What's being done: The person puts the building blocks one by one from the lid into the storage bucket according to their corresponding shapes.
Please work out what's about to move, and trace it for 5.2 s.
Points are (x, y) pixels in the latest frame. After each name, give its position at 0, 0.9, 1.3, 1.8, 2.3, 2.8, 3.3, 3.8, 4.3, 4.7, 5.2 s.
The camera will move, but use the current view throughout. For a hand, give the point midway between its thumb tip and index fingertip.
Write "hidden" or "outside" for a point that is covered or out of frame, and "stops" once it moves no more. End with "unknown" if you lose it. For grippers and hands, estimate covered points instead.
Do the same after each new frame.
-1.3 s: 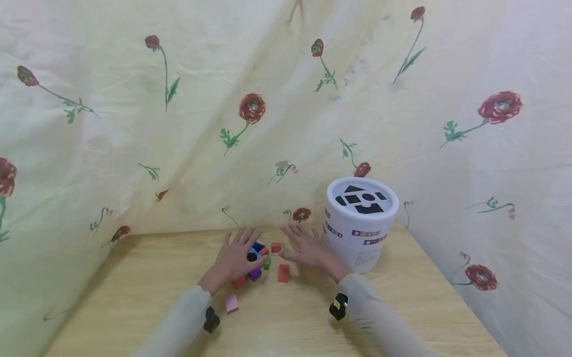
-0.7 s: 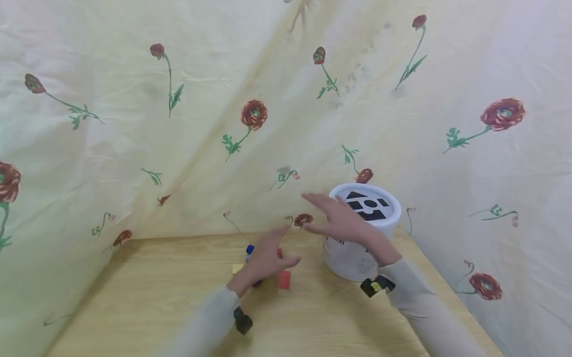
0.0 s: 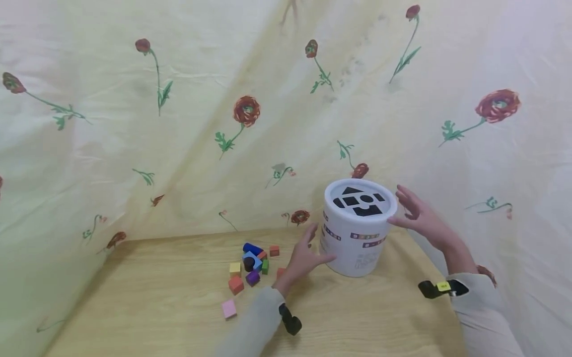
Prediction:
white shape-sorter bucket: (357, 228) (354, 229) (342, 229) (323, 229) (314, 230) stops
left hand: (336, 236) (338, 234) (325, 235) (306, 234) (298, 235) (297, 236) (294, 245) (293, 268) (292, 276) (294, 278) (297, 284)
right hand: (403, 202) (385, 232) (370, 232) (353, 234) (344, 235) (348, 225) (350, 204) (347, 203) stops

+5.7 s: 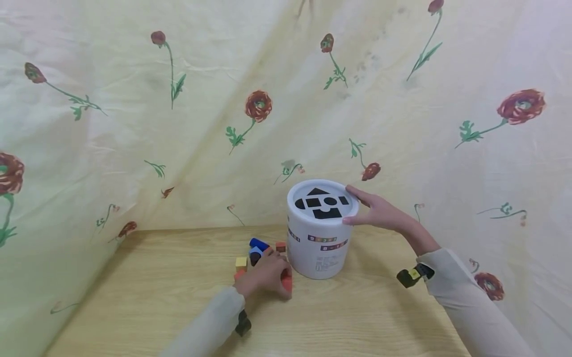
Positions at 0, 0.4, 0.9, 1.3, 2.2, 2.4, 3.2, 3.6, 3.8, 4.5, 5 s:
red triangular block: (287, 284) (287, 286) (288, 286) (288, 288) (290, 218) (298, 194) (314, 189) (322, 190) (322, 190) hidden hidden
left hand: (299, 287) (299, 290) (303, 290) (302, 288) (302, 216) (309, 191) (323, 186) (326, 186) (327, 186) (325, 191) (321, 191)

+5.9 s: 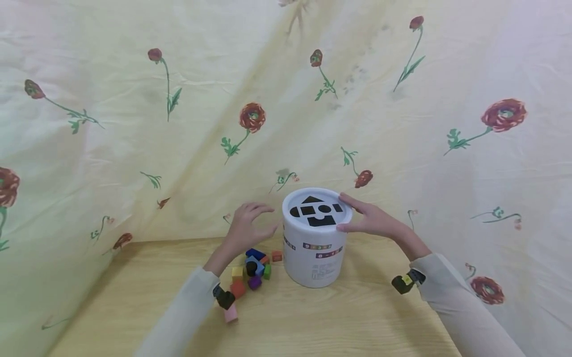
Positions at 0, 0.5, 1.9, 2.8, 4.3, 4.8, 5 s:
green block: (267, 271) (267, 271) (267, 269) (268, 236) (324, 196) (332, 198) (334, 200)
left hand: (285, 220) (282, 253) (276, 272) (275, 238) (331, 197) (339, 199) (341, 200)

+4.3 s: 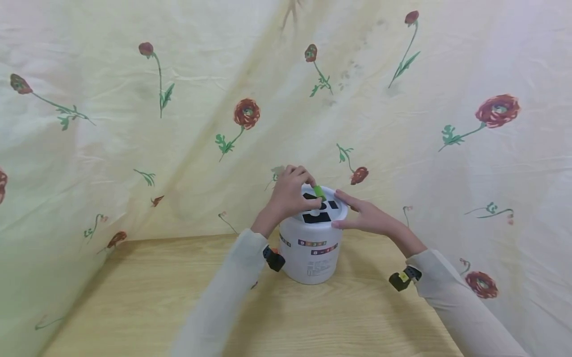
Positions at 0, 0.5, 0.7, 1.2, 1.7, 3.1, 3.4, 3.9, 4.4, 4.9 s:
green block: (319, 192) (328, 195) (330, 197) (331, 198) (331, 201) hidden hidden hidden hidden hidden
left hand: (326, 193) (335, 196) (337, 197) (337, 199) (339, 201) (329, 194) (301, 193) (273, 224) (262, 254) (260, 274)

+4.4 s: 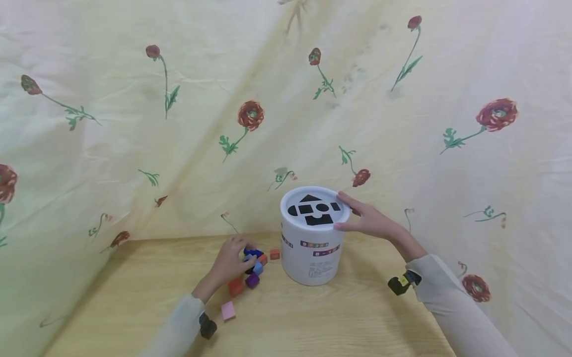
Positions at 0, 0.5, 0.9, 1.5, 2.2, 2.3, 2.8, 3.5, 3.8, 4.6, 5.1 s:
purple cylinder block: (252, 281) (252, 281) (252, 281) (252, 279) (251, 280) (251, 281) (253, 276) (255, 246) (265, 229) (307, 193) (322, 193)
left hand: (265, 255) (262, 274) (264, 280) (263, 281) (262, 283) (263, 283) (263, 279) (267, 249) (275, 230) (316, 196) (331, 193)

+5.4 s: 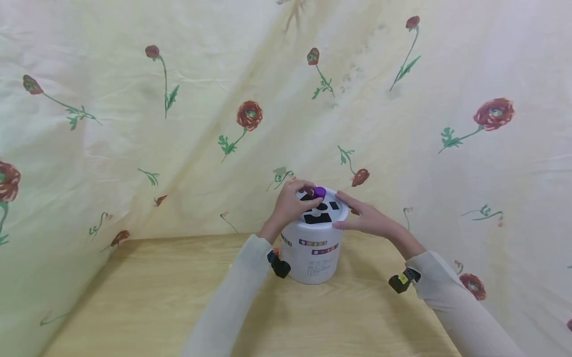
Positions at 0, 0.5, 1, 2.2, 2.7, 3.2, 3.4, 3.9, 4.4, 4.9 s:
left hand: (329, 193) (332, 194) (332, 197) (331, 200) (329, 201) (314, 205) (303, 206) (278, 218) (269, 240) (264, 256)

